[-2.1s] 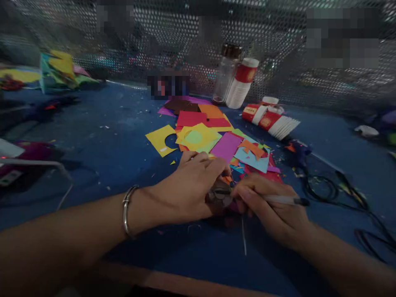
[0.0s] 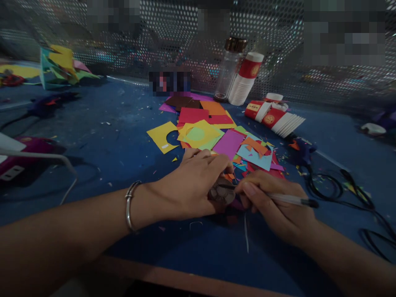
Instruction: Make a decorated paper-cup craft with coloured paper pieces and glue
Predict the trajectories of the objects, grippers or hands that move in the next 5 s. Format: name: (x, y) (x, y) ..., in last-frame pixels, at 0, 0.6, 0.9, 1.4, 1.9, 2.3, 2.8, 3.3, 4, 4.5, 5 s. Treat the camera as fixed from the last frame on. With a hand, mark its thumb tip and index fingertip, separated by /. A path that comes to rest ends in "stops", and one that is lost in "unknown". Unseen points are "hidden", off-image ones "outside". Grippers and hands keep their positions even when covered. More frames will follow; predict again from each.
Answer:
clear pen with black ends: (269, 196) (276, 200) (280, 203) (282, 205) (271, 201) (265, 194) (269, 194) (274, 196) (268, 197) (266, 199) (271, 199)
right hand: (244, 184)/(239, 197) (250, 187)/(247, 203) (254, 187)/(250, 204) (254, 191)/(250, 209) (244, 190)/(242, 208) (241, 185)/(235, 198) (245, 182)/(239, 195) (249, 184)/(242, 196) (245, 184)/(241, 200) (243, 187)/(236, 200) (248, 188)/(246, 208)

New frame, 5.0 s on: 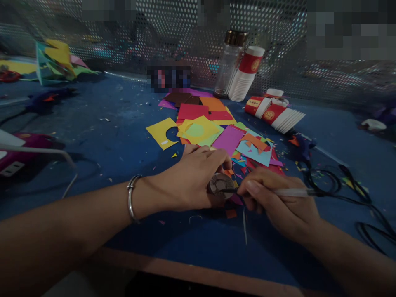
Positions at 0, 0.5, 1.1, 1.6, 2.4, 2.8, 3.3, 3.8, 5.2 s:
clear pen with black ends: (270, 191) (277, 189) (270, 190) (266, 193) (275, 196) (278, 192) (277, 190) (271, 189) (272, 196)
left hand: (230, 197)/(229, 174) (227, 198)/(228, 174) (227, 196)/(228, 174) (228, 199)/(227, 175) (229, 201)/(228, 174) (231, 203)/(228, 175) (230, 205)/(228, 176) (227, 201)/(228, 176) (227, 204)/(229, 176)
right hand: (246, 182)/(245, 202) (250, 179)/(248, 196) (245, 177)/(239, 191) (243, 183)/(237, 196) (249, 185)/(247, 205) (251, 181)/(249, 202) (251, 177)/(248, 198) (246, 178)/(244, 196) (246, 185)/(243, 205)

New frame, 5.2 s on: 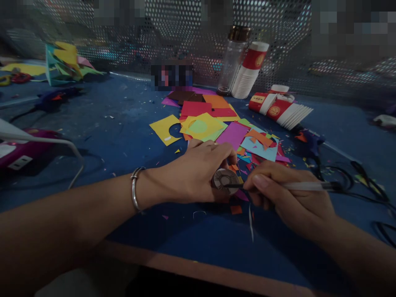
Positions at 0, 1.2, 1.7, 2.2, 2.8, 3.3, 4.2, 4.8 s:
right hand: (253, 176)/(251, 197) (255, 169)/(251, 187) (249, 171)/(245, 187) (254, 171)/(251, 188) (257, 173)/(253, 192) (251, 174)/(247, 193) (254, 171)/(251, 189) (258, 175)/(254, 194)

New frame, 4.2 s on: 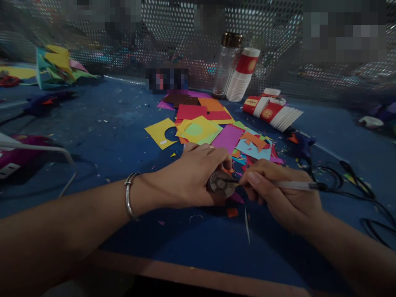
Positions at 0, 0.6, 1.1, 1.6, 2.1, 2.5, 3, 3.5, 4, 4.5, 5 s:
clear pen with black ends: (273, 184) (278, 187) (272, 187) (269, 184) (279, 186) (282, 189) (283, 186) (284, 189) (280, 191) (270, 190) (268, 187)
right hand: (248, 174)/(246, 191) (252, 177)/(249, 197) (243, 178)/(240, 194) (244, 175)/(241, 190) (252, 175)/(248, 191) (253, 177)/(250, 195) (252, 175)/(252, 194) (254, 177)/(250, 195) (248, 180)/(245, 198) (241, 180)/(236, 195) (241, 178)/(238, 193)

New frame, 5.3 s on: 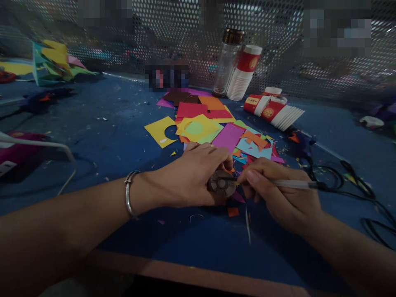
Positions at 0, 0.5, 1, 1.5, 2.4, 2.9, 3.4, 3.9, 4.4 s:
clear pen with black ends: (270, 182) (280, 184) (285, 185) (285, 185) (285, 183) (285, 185) (287, 186) stops
right hand: (245, 173)/(241, 186) (251, 172)/(247, 188) (254, 173)/(251, 192) (255, 173)/(253, 192) (257, 171)/(252, 187) (255, 171)/(251, 189) (256, 174)/(253, 192) stops

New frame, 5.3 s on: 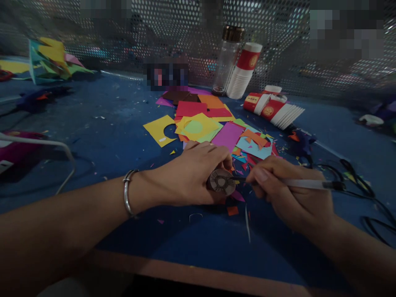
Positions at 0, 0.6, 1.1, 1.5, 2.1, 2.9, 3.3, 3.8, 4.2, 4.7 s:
clear pen with black ends: (286, 183) (283, 184) (283, 183) (281, 186) (280, 185) (283, 183) (283, 181) (272, 192) (261, 178) (246, 163)
left hand: (230, 196)/(231, 173) (229, 197)/(231, 173) (229, 196)/(231, 173) (228, 196)/(230, 174) (227, 196)/(229, 172) (225, 198)/(228, 172) (226, 201)/(229, 173) (227, 202)/(227, 172) (220, 201)/(221, 174) (221, 198)/(221, 171)
right hand: (256, 170)/(252, 188) (254, 170)/(250, 189) (256, 170)/(250, 186) (253, 170)/(247, 188) (251, 170)/(247, 186) (252, 168)/(249, 184) (255, 169)/(252, 188) (241, 177)/(254, 200) (234, 167)/(249, 192) (226, 154)/(231, 177)

